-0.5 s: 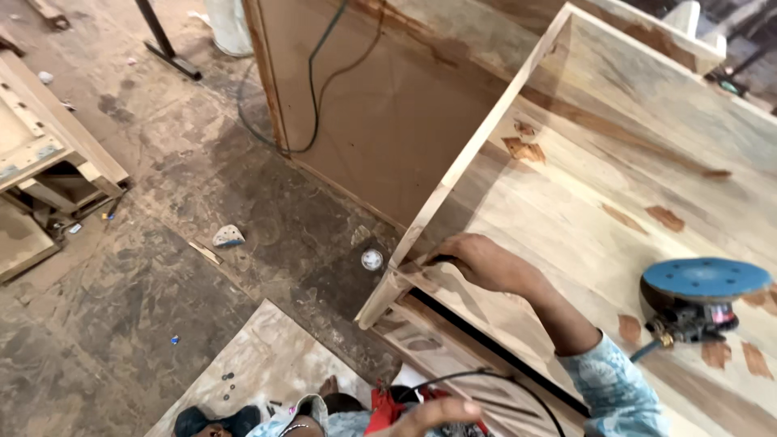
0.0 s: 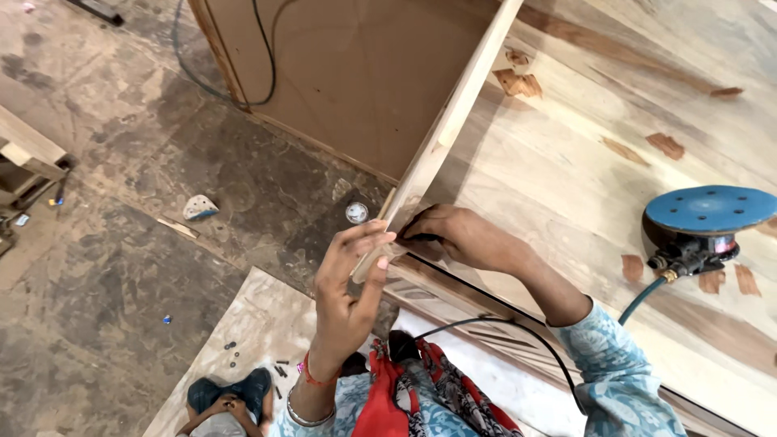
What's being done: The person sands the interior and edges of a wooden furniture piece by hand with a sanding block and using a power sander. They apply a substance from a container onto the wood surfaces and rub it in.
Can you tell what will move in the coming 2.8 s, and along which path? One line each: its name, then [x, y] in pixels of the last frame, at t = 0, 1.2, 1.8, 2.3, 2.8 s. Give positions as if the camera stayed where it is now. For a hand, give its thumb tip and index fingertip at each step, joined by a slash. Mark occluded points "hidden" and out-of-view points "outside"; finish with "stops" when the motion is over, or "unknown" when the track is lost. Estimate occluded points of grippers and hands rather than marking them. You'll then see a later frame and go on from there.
worn brown sandpaper block: [415, 232] [388, 224] [497, 170] [530, 164] hidden
left hand: [381, 257]/[391, 234] [246, 286]/[251, 273] [124, 279]/[63, 256] [230, 272]/[194, 244] [291, 243]/[273, 205]
right hand: [430, 244]/[408, 236] [424, 237]/[387, 230] [505, 179]/[497, 170] [533, 166]/[527, 156] unknown

